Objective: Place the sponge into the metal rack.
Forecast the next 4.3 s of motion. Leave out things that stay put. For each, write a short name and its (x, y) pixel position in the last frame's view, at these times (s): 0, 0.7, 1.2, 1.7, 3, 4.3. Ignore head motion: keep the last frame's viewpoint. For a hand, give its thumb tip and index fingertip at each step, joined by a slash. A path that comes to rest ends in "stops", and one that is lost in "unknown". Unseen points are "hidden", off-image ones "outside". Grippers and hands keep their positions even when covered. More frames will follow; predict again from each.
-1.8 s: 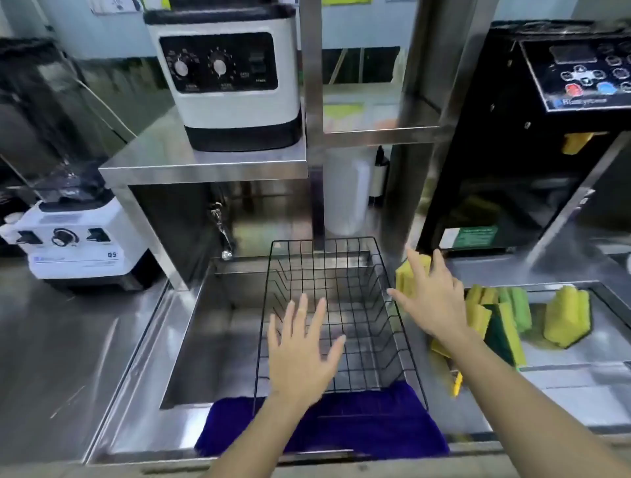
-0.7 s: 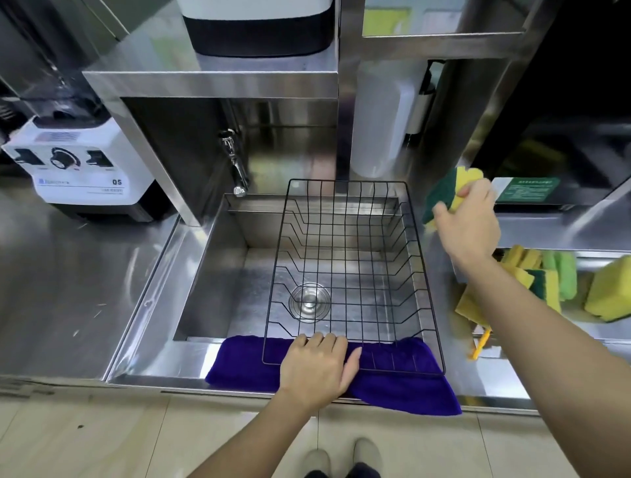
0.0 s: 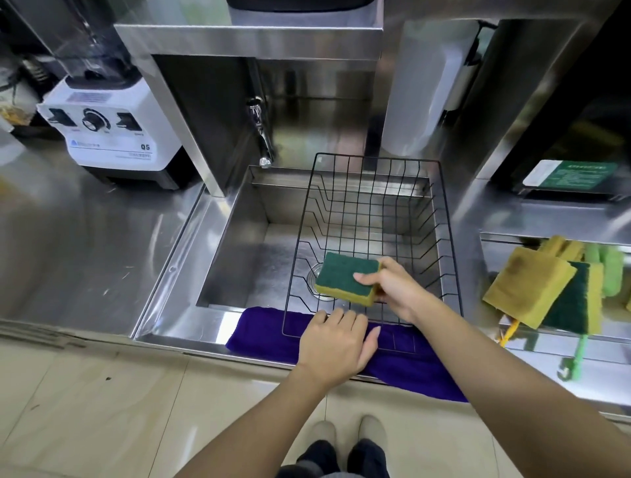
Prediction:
green and yellow sponge: (348, 277) (338, 293) (346, 298) stops
green and yellow sponge: (528, 286) (528, 286) (528, 286) (513, 283) (364, 246) (347, 260)
left hand: (375, 318)/(353, 325) (372, 318)/(353, 322) (434, 353)/(402, 338) (435, 350)/(400, 338) (395, 330)/(366, 328) (395, 330)/(367, 329)
right hand: (354, 280)/(361, 266) (352, 297)/(348, 274) (486, 234)/(499, 214) (501, 285)/(543, 262) (364, 268)/(370, 233) (354, 279)/(350, 240)

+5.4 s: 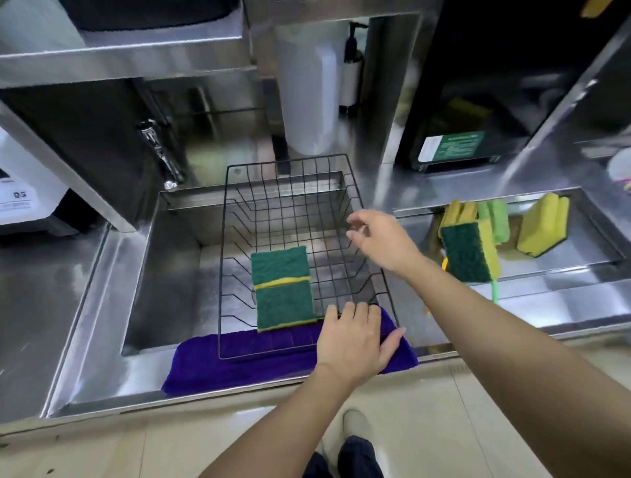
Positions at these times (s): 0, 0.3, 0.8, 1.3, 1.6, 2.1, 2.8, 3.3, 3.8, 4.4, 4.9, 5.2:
green and yellow sponge: (469, 251) (469, 251) (461, 215) (328, 204) (290, 217) (274, 234) stops
dark green and yellow sponge: (543, 224) (543, 224) (543, 224) (543, 224) (543, 224) (543, 224) (543, 224) (543, 224) (531, 219) (428, 146) (315, 183) (309, 194)
left hand: (395, 323)/(363, 322) (405, 321)/(373, 322) (403, 325)/(368, 320) (355, 331)/(320, 325) (356, 331)/(320, 326) (354, 331)/(321, 330) (373, 334)/(338, 330) (414, 320)/(375, 321) (420, 321)/(378, 308) (383, 321)/(346, 320) (336, 320)/(302, 326) (337, 321)/(304, 324)
right hand: (348, 231)/(347, 218) (446, 227)/(494, 188) (451, 219)/(477, 206) (337, 206)/(351, 191) (303, 208)/(314, 195) (284, 220)/(285, 217) (320, 226)/(322, 220) (501, 210)/(525, 185) (531, 239)/(553, 236) (433, 178)/(455, 164) (317, 191)/(330, 180) (315, 193)/(318, 191)

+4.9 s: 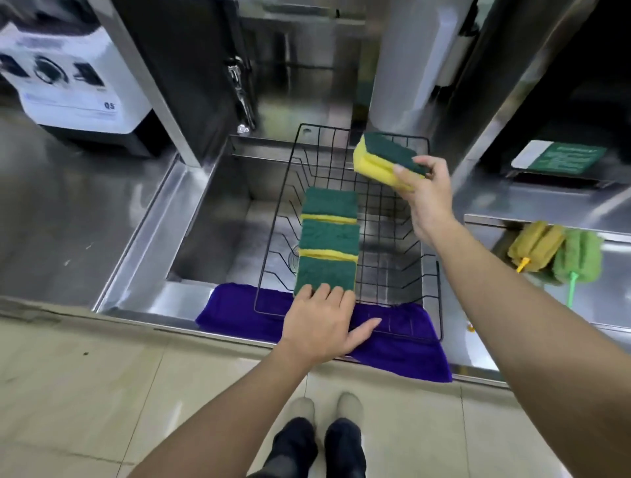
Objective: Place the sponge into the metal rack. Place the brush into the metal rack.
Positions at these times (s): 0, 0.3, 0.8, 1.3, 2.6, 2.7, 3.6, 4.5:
dark green and yellow sponge: (388, 162) (377, 172) (336, 166) (334, 177) stops
yellow sponge brush: (527, 258) (527, 258) (527, 258) (527, 258) (522, 267) (529, 259) (379, 220) (366, 227)
left hand: (375, 309)/(337, 304) (376, 310)/(340, 303) (375, 310)/(339, 306) (375, 309)/(341, 308) (438, 332)/(393, 316) (438, 332)/(392, 316) (416, 329)/(378, 315) (439, 335)/(397, 328)
right hand: (392, 170)/(410, 161) (385, 173)/(391, 171) (346, 170)/(360, 166) (339, 190)/(357, 169) (505, 289)/(496, 292) (508, 280)/(504, 284) (367, 240)/(380, 244) (376, 230)/(375, 238)

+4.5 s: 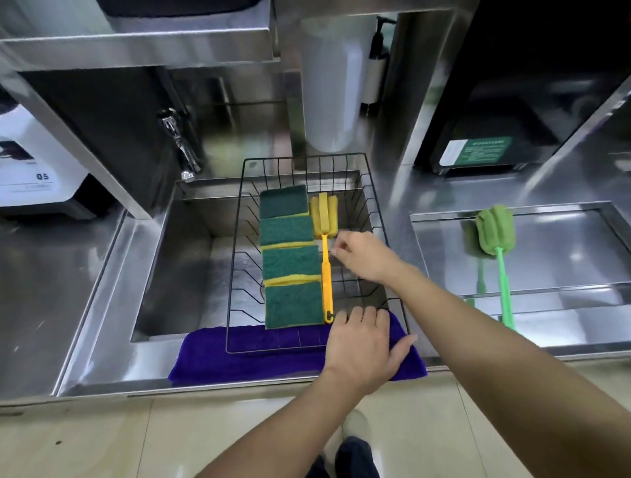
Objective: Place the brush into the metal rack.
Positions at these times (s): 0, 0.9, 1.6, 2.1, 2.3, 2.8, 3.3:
yellow sponge brush: (324, 244) (324, 244) (324, 244) (324, 244) (324, 244) (330, 250) (328, 263)
green sponge brush: (500, 255) (504, 245) (356, 223) (354, 231) (354, 230) (354, 236) (355, 239)
left hand: (410, 334)/(373, 336) (427, 331)/(385, 316) (412, 335)/(372, 317) (408, 327)/(380, 316) (375, 312)/(362, 307) (344, 227)/(325, 180) (337, 232)/(331, 188)
right hand: (335, 247)/(336, 254) (492, 258)/(495, 269) (356, 253)/(363, 230) (365, 272)/(362, 231) (356, 253)/(356, 249) (342, 228)/(348, 175) (347, 227)/(346, 179)

